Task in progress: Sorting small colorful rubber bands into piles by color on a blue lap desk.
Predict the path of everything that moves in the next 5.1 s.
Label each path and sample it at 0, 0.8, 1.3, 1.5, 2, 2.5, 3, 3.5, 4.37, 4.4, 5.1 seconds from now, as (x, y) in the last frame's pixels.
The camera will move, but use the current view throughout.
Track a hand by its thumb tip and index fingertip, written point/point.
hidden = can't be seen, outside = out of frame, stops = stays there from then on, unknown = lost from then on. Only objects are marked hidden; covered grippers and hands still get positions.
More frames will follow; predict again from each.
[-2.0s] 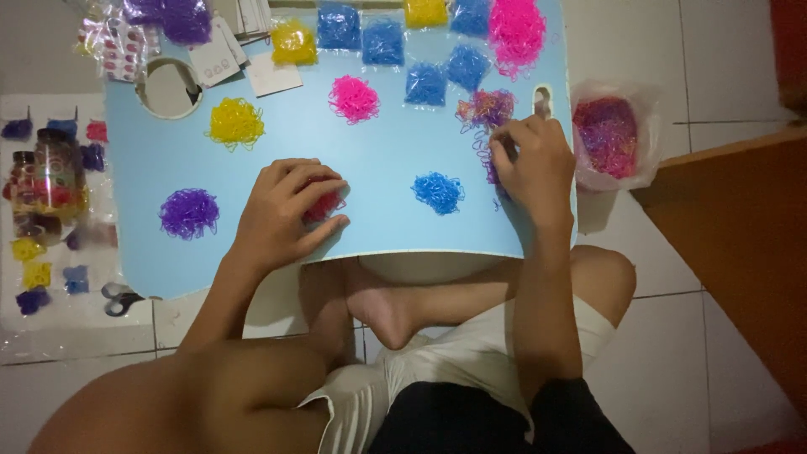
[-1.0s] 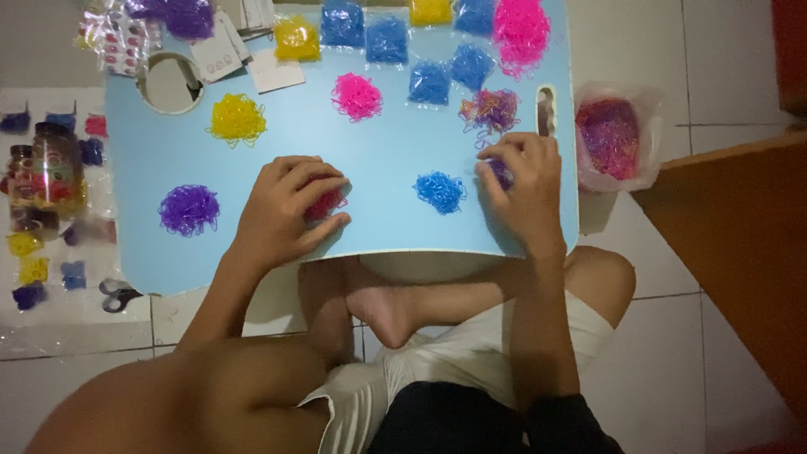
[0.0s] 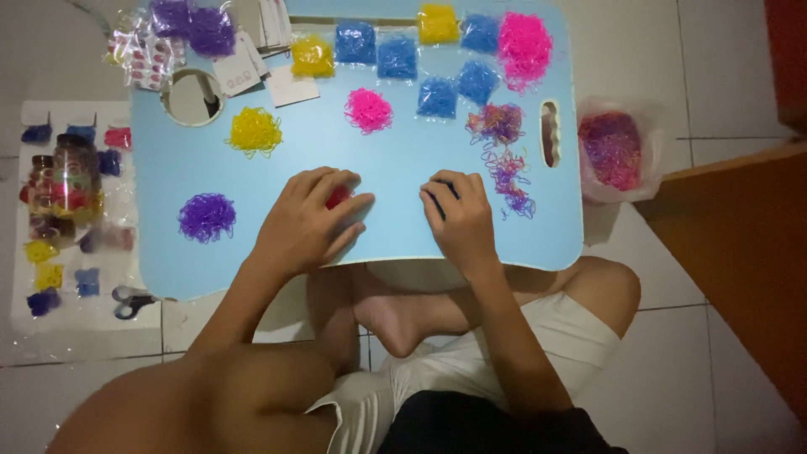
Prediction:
red rubber band: hidden hidden hidden (530, 159) (393, 194) (380, 192) hidden hidden hidden hidden hidden
purple rubber band: hidden hidden hidden hidden hidden hidden hidden (524, 211) (429, 222) (412, 225) (359, 215)
left hand: (359, 224)/(370, 194) (356, 230)/(360, 190) (355, 231)/(360, 189) (355, 231)/(360, 187) (322, 192)/(338, 167) (366, 230)/(374, 190) (368, 231)/(363, 179) (364, 230)/(363, 184) (364, 225)/(363, 195) (364, 225)/(363, 198) (350, 215)/(352, 212)
right hand: (420, 191)/(422, 189) (530, 168)/(528, 157) (526, 167)/(523, 162) (529, 166)/(527, 162) (394, 193)/(394, 195) (382, 196)/(379, 197) (502, 186)/(503, 181) (527, 213)/(531, 210) (427, 222)/(432, 223) (410, 225)/(415, 225) (357, 217)/(361, 217)

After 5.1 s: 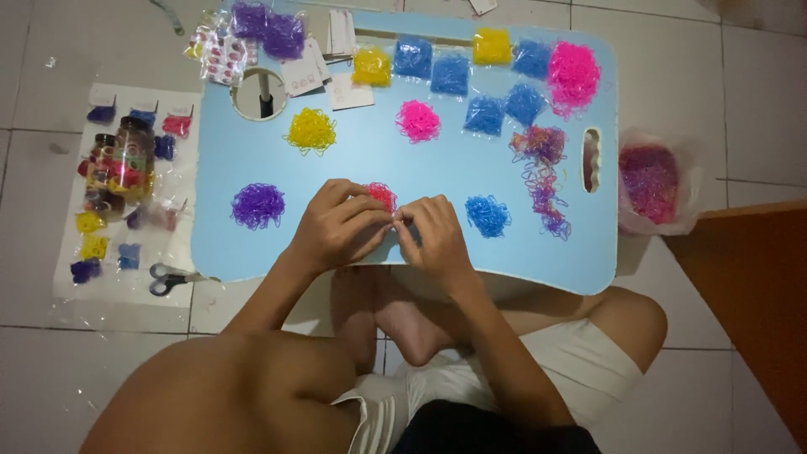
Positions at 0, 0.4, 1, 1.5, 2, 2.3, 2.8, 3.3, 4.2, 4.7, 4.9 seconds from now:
purple rubber band: (395, 219) (394, 219) (260, 190) hidden hidden hidden hidden hidden hidden hidden hidden
left hand: (385, 218)/(388, 215) (384, 217)/(386, 215) (258, 187)/(258, 189) (297, 192)/(280, 177) (352, 180)/(352, 170) (354, 184)/(353, 173) (359, 187)/(358, 175) (396, 219)/(399, 219) (338, 159)/(339, 138) (408, 233)/(410, 186) (407, 234)/(408, 188)
right hand: (393, 221)/(396, 221) (392, 220)/(394, 221) (391, 222)/(395, 215) (394, 221)/(398, 213) (458, 216)/(454, 217) (567, 190)/(567, 184) (573, 175)/(573, 176) (400, 219)/(402, 209) (553, 194)/(554, 189) (563, 218)/(564, 211) (567, 215)/(563, 208)

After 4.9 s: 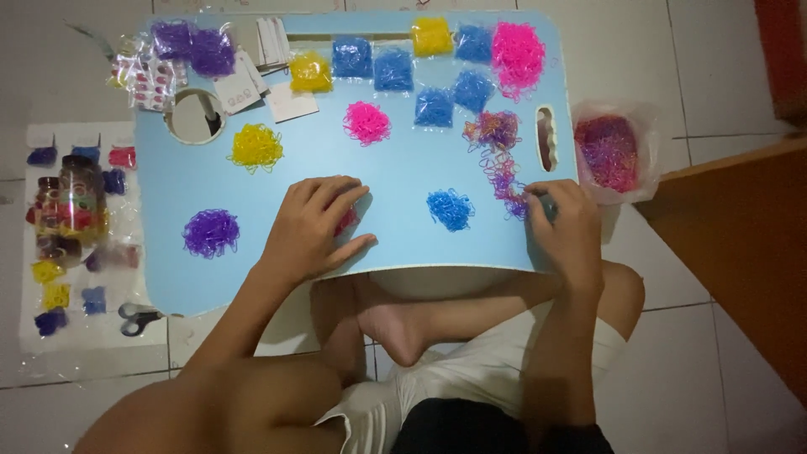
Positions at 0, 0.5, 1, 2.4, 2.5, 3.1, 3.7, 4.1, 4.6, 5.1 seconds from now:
blue rubber band: hidden hidden hidden hidden hidden hidden hidden (506, 215) (472, 196) hidden
left hand: (373, 236)/(367, 189) (369, 237)/(364, 191) (367, 235)/(363, 191) (368, 240)/(367, 203) (365, 238)/(370, 209) (363, 233)/(364, 207) (364, 231)/(362, 202) (364, 232)/(364, 202) (364, 234)/(362, 199) (359, 236)/(351, 183)
right hand: (532, 194)/(527, 188) (517, 145)/(517, 138) (526, 124)/(520, 115) (437, 129)/(433, 119) (466, 136)/(460, 127) (529, 198)/(525, 192) (519, 189)/(518, 187) (505, 218)/(510, 219) (478, 196)/(470, 195) (414, 201)/(416, 192)

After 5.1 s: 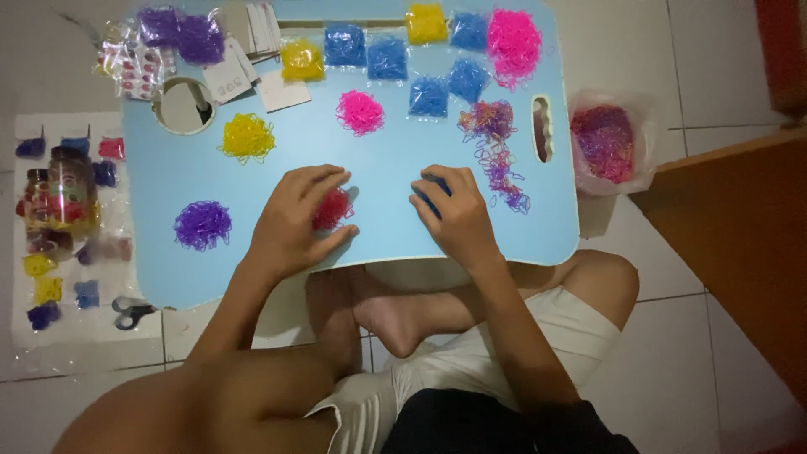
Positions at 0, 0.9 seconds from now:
right hand: (411, 194)/(413, 184) (490, 151)/(491, 150)

